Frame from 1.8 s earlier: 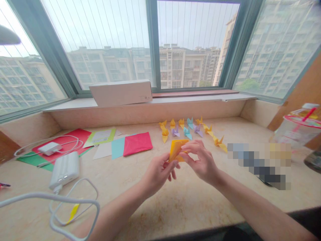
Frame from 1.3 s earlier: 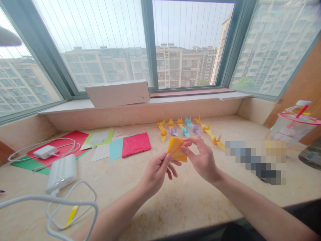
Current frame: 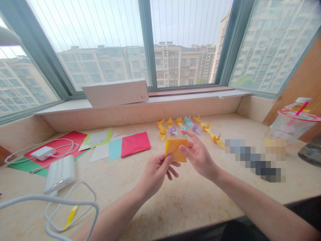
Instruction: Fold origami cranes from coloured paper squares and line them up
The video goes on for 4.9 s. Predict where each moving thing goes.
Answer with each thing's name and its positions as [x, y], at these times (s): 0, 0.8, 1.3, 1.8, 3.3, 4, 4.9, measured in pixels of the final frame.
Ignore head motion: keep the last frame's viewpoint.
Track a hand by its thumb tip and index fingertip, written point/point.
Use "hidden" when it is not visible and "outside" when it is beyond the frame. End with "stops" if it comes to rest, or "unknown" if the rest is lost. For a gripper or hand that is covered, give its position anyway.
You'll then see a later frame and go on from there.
folded yellow origami paper: [176, 150] [178, 154] [177, 154] [177, 153] [178, 154] [178, 159] [172, 151]
left hand: [174, 155]/[178, 163] [173, 155]/[174, 162] [171, 153]/[172, 152] [169, 151]/[168, 147] [174, 155]/[177, 165] [180, 163]/[184, 174] [162, 146]/[176, 155]
right hand: [181, 146]/[181, 133] [178, 152]/[174, 140] [180, 151]/[184, 152] [183, 146]/[180, 148] [176, 151]/[175, 147] [177, 153]/[179, 140] [182, 153]/[181, 155]

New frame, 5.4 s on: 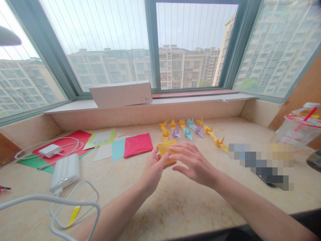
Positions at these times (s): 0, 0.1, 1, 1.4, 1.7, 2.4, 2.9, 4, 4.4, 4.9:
folded yellow origami paper: [167, 153] [167, 154] [171, 150] [180, 152] [177, 153] [176, 159] [171, 161] [176, 163] [179, 159] [178, 156]
left hand: [172, 152]/[172, 147] [170, 151]/[170, 147] [168, 150]/[163, 144] [177, 158]/[181, 165] [177, 158]/[179, 171] [179, 158]/[180, 160] [175, 155]/[178, 159] [180, 161]/[178, 160] [175, 156]/[178, 161] [177, 157]/[174, 160]
right hand: [176, 166]/[169, 160] [177, 164]/[170, 161] [180, 160]/[175, 159] [183, 150]/[180, 147] [183, 148]/[179, 144] [179, 153]/[180, 152] [183, 159]/[172, 156] [181, 159]/[177, 158] [180, 156]/[180, 140] [179, 154]/[179, 144]

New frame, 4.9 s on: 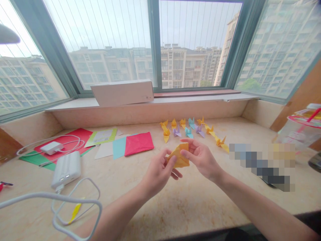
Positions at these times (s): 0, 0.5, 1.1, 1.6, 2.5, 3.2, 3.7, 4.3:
folded yellow origami paper: [180, 155] [172, 149] [173, 149] [173, 151] [176, 159] [175, 164] [175, 166] [173, 167]
left hand: [179, 156]/[175, 159] [172, 150]/[170, 156] [173, 151]/[172, 155] [175, 151]/[172, 157] [175, 155]/[177, 163] [174, 154]/[171, 165] [174, 156]/[171, 166] [173, 157]/[168, 168]
right hand: [181, 153]/[180, 143] [179, 155]/[180, 151] [183, 150]/[177, 153] [181, 153]/[179, 160] [177, 159]/[177, 167] [175, 161]/[172, 169] [176, 154]/[179, 161] [174, 158]/[177, 167]

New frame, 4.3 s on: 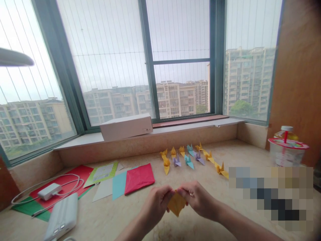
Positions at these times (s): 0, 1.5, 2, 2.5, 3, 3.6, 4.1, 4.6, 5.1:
folded yellow origami paper: [177, 203] [177, 196] [175, 191] [172, 187] [175, 184] [177, 190] [177, 190] [178, 189] [180, 190]
left hand: [175, 191]/[172, 204] [178, 188]/[178, 194] [172, 190]/[174, 183] [169, 182]/[163, 176] [173, 184]/[173, 178] [179, 196]/[171, 171] [179, 194]/[179, 181] [176, 191]/[177, 179] [178, 193]/[178, 179]
right hand: [176, 192]/[181, 203] [182, 190]/[174, 189] [181, 187]/[182, 193] [182, 193]/[175, 192] [183, 186]/[181, 187] [177, 208]/[181, 198] [177, 204]/[177, 192] [185, 193]/[176, 178] [182, 184]/[181, 178]

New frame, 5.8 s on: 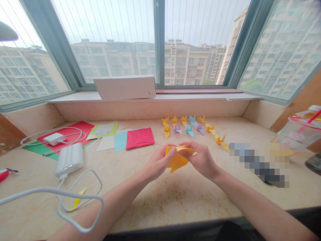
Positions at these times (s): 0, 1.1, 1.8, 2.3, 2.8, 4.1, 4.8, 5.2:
folded yellow origami paper: [178, 157] [177, 155] [176, 153] [176, 152] [176, 153] [173, 153] [176, 154] [176, 154]
left hand: [178, 149]/[180, 151] [179, 152]/[182, 151] [178, 149]/[180, 153] [177, 149]/[178, 153] [178, 149]/[180, 151] [176, 148]/[173, 148] [177, 151]/[176, 152] [175, 150]/[175, 151]
right hand: [181, 151]/[179, 147] [184, 144]/[177, 146] [185, 141]/[177, 146] [187, 139]/[181, 144] [188, 138]/[185, 146] [185, 145]/[181, 147] stops

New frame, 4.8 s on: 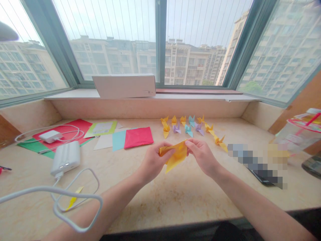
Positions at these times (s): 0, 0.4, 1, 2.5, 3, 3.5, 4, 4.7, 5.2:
folded yellow origami paper: [175, 154] [175, 154] [173, 151] [178, 150] [176, 148] [171, 148] [168, 149] [170, 150] [171, 150]
left hand: [176, 151]/[175, 152] [174, 150]/[174, 151] [174, 148]/[172, 147] [180, 156]/[183, 153] [179, 153]/[179, 151] [173, 153]/[173, 152] [170, 154]/[171, 156] [172, 156]/[173, 157] [173, 155]/[173, 157]
right hand: [185, 142]/[183, 148] [184, 144]/[179, 145] [186, 143]/[182, 133] [183, 147]/[186, 130] [186, 143]/[189, 134] [182, 148]/[184, 141] [180, 152]/[179, 152] [180, 158]/[180, 157] [182, 158]/[181, 157]

